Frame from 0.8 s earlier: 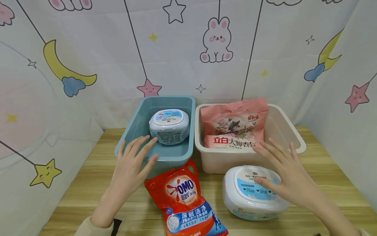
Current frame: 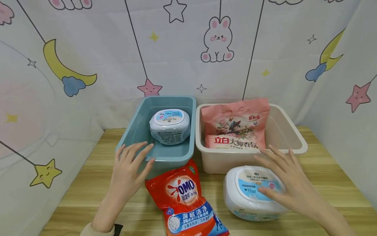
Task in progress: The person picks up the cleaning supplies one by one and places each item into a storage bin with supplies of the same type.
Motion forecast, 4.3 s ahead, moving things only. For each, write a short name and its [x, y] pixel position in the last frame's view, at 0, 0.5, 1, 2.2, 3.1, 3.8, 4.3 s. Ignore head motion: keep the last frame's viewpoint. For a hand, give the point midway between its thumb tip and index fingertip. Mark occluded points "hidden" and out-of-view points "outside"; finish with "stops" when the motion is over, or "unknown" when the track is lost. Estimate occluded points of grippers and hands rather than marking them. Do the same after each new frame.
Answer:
right hand: [253, 173] [253, 178] [255, 185] [251, 194] [246, 191] stops

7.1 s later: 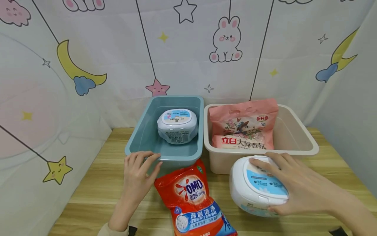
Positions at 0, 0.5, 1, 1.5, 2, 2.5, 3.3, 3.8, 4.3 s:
white laundry pod tub with blue label: [263, 186] [262, 185] [259, 179] [253, 172] [249, 165] [243, 155] [227, 138] [211, 128] [192, 122]
right hand: [254, 183] [253, 182] [251, 176] [246, 171] [243, 164] [237, 153] [219, 133] [201, 124] [183, 117]

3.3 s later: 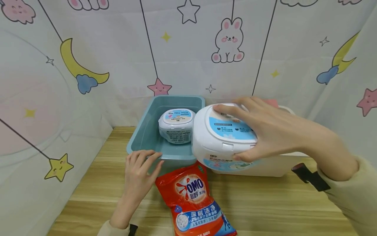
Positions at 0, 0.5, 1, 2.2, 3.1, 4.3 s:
white laundry pod tub with blue label: [229, 138] [213, 128] [194, 122] [172, 124] [169, 131] [170, 135]
right hand: [221, 132] [203, 123] [185, 116] [157, 116] [156, 123] [157, 131]

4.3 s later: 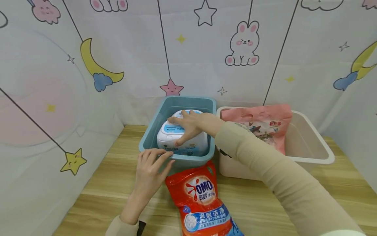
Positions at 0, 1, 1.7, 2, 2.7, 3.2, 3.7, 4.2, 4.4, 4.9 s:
white laundry pod tub with blue label: [182, 136] [183, 139] [182, 142] stops
right hand: [169, 130] [170, 134] [170, 138] [170, 139] [172, 142] [171, 142] [172, 139] [174, 137] [176, 136] [183, 135]

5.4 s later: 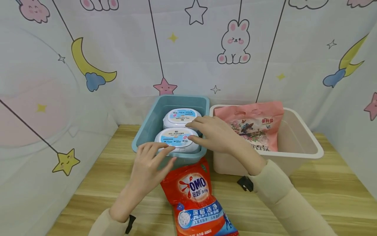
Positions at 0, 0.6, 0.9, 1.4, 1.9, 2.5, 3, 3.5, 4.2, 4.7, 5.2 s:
left hand: [173, 153] [177, 155] [180, 156] [185, 159] [187, 161] [192, 170] [198, 175] [202, 182] [206, 188] [208, 191] [209, 197]
right hand: [185, 133] [197, 136] [206, 139] [220, 142] [232, 145] [242, 148] [254, 148] [266, 151] [274, 150] [277, 150] [280, 152]

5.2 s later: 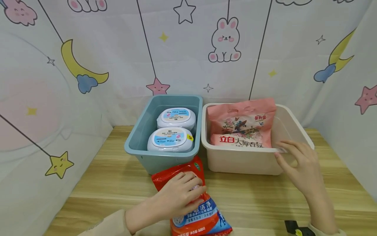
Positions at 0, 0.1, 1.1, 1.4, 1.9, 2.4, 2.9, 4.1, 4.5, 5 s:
left hand: [202, 195] [202, 196] [204, 207] [205, 210] [205, 217] [205, 220] [205, 220] [208, 224] [207, 225] [204, 223]

